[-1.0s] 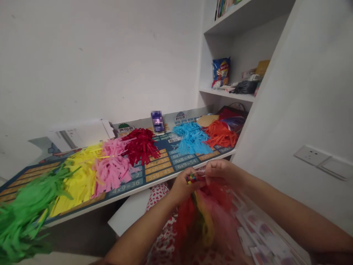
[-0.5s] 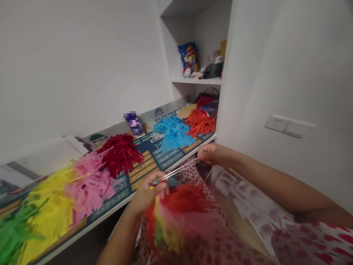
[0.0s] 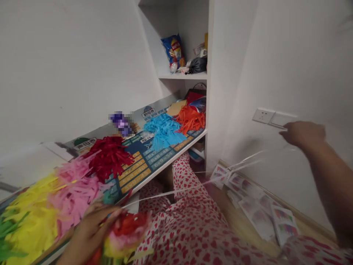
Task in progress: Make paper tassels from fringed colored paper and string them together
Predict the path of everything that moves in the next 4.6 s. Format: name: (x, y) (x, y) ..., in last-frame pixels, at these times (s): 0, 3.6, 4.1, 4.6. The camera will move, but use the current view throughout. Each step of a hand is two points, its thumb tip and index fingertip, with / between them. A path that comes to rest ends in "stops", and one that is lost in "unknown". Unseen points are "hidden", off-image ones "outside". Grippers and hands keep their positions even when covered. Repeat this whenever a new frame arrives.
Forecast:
multicolored paper tassel bundle: (125, 233) (122, 251) (131, 244) (163, 223)
thin white ribbon: (204, 183) (136, 232) (137, 235) (153, 218)
left hand: (122, 213)/(122, 220) (119, 241)/(123, 219) (130, 236)/(140, 217) (155, 228)/(157, 222)

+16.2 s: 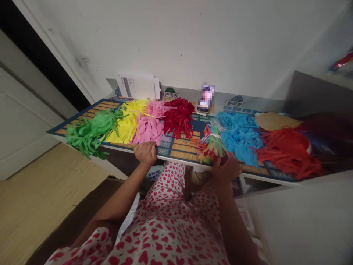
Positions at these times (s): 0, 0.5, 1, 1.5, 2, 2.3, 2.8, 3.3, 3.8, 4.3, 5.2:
right hand: (219, 158)/(227, 152) (220, 158)/(227, 153) (220, 158)/(226, 153) (220, 158)/(226, 153) (219, 158)/(226, 153) (220, 159)/(226, 153) (220, 158)/(226, 153) (219, 158)/(225, 153) (219, 158)/(224, 153) (218, 157)/(223, 152) (207, 109)/(204, 102)

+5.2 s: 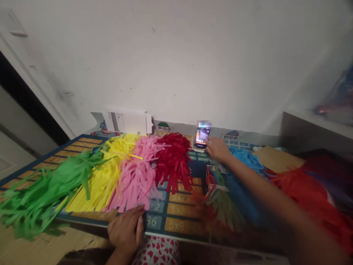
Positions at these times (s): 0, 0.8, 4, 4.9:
white printed packaging card: (127, 122) (127, 122) (107, 239) outside
left hand: (140, 215)/(146, 210) (146, 213)/(147, 208) (54, 230)/(60, 216) outside
right hand: (208, 148)/(204, 140) (244, 183)/(248, 166) (214, 134)/(214, 131) outside

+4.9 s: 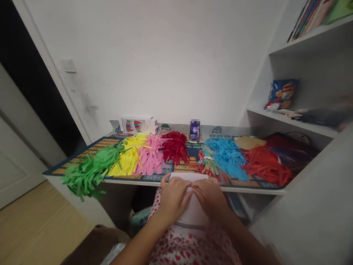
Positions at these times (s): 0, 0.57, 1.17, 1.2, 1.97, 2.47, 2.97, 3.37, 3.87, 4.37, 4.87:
white printed packaging card: (189, 200) (190, 202) (195, 204) (195, 204) (195, 210) (205, 222) (206, 224) (197, 218) (168, 208) (171, 213) (171, 213)
left hand: (191, 192)/(193, 186) (189, 192)/(189, 199) (188, 190)/(189, 194) (189, 190)/(190, 194) (186, 189)/(183, 186) (193, 206)/(195, 206) (195, 209)/(197, 211) (180, 205)/(183, 207) (154, 198)/(153, 199) (162, 208)/(160, 206) (158, 209)/(157, 211)
right hand: (194, 186)/(192, 190) (192, 195)/(190, 195) (230, 211)/(227, 203) (226, 212)/(224, 201) (206, 208)/(202, 206) (200, 207)/(194, 206) (201, 210)/(194, 214) (220, 208)/(217, 203) (170, 235)/(162, 223) (168, 213)/(166, 209) (170, 205)/(174, 189)

